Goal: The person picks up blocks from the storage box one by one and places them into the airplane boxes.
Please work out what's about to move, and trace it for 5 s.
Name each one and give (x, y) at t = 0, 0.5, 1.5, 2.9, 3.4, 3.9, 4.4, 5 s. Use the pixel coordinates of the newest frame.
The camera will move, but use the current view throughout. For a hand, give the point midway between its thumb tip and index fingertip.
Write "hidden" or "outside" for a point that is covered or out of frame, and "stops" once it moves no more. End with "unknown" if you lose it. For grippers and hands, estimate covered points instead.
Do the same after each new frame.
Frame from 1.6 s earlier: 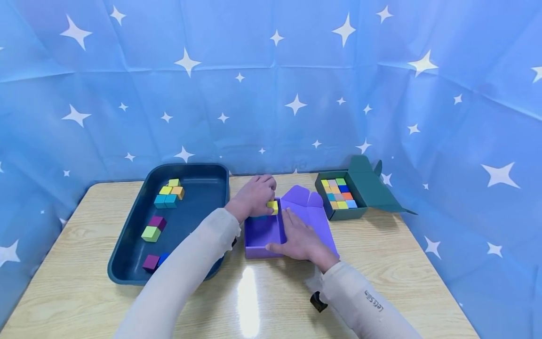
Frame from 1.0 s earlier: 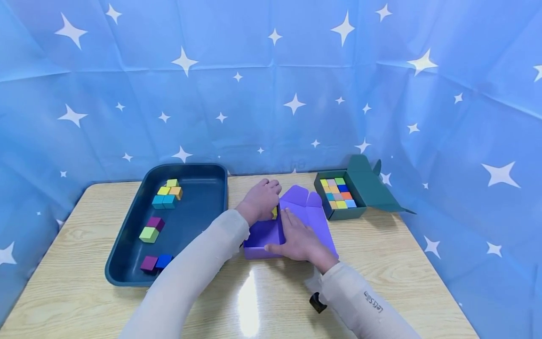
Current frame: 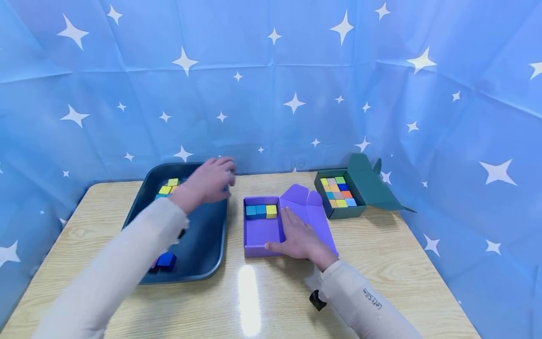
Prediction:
light green block: (150, 233) (150, 233) (151, 233) (161, 219) (218, 207) (251, 214) (253, 219) (254, 224)
left hand: (238, 192) (170, 208) (153, 235) (162, 221) (221, 209) (258, 215) stops

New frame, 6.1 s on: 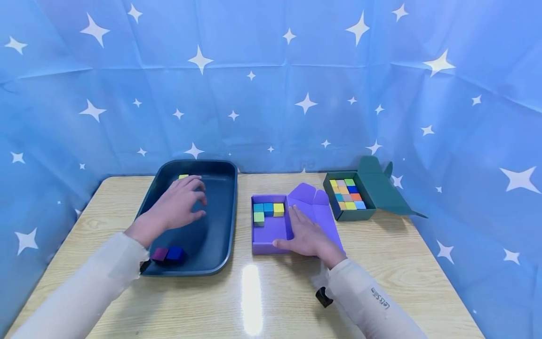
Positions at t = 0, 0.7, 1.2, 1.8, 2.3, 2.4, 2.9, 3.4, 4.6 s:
purple block: (167, 217) (167, 217) (168, 217) (166, 216) (180, 203) (189, 201) (241, 198) (265, 204) (270, 214)
left hand: (211, 211) (166, 217) (169, 217) (169, 218) (185, 204) (194, 203) (246, 199) (269, 206) (276, 211)

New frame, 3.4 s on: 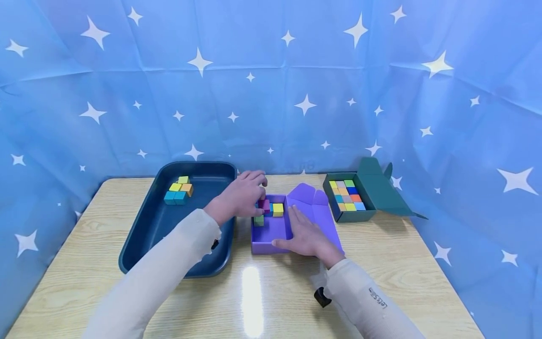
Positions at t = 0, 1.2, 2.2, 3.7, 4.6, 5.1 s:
purple block: (264, 205) (269, 215) stops
left hand: (268, 207) (276, 213) (271, 212) (168, 247) (166, 257) (163, 251)

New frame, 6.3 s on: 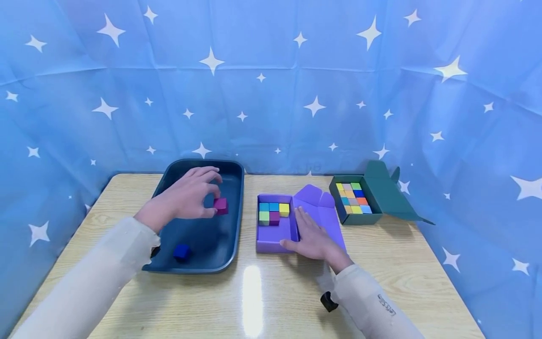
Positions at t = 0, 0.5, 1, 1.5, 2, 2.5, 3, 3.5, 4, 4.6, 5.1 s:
magenta-purple block: (220, 205) (254, 200) (282, 207) (287, 215) stops
left hand: (223, 207) (258, 202) (286, 208) (288, 216) (290, 214) (290, 215) (287, 210) (239, 202) (197, 232) (188, 254) (188, 251)

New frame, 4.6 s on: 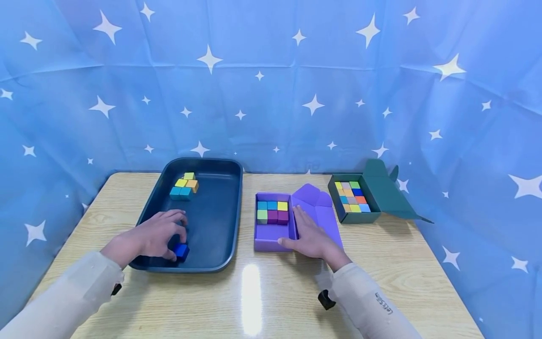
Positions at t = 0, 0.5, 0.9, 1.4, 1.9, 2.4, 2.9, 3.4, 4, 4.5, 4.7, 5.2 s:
dark blue block: (181, 251) (182, 249) (186, 225) (215, 201) (261, 204) (269, 216) (268, 222) stops
left hand: (186, 253) (186, 251) (191, 228) (220, 203) (267, 205) (275, 219) (274, 217) (273, 217) (265, 206) (214, 189) (202, 193) (193, 192)

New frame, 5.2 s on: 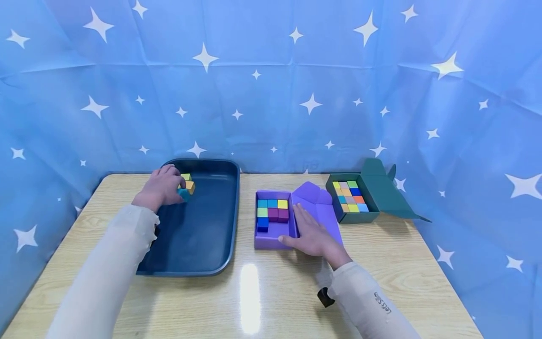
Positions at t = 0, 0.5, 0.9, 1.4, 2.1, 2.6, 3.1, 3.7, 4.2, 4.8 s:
teal block: (184, 194) (184, 194) (184, 194) (185, 201) (211, 191) (256, 195) (276, 214) (275, 220) stops
left hand: (189, 193) (187, 192) (185, 195) (189, 203) (215, 194) (262, 198) (281, 216) (280, 223) (282, 220) (278, 218)

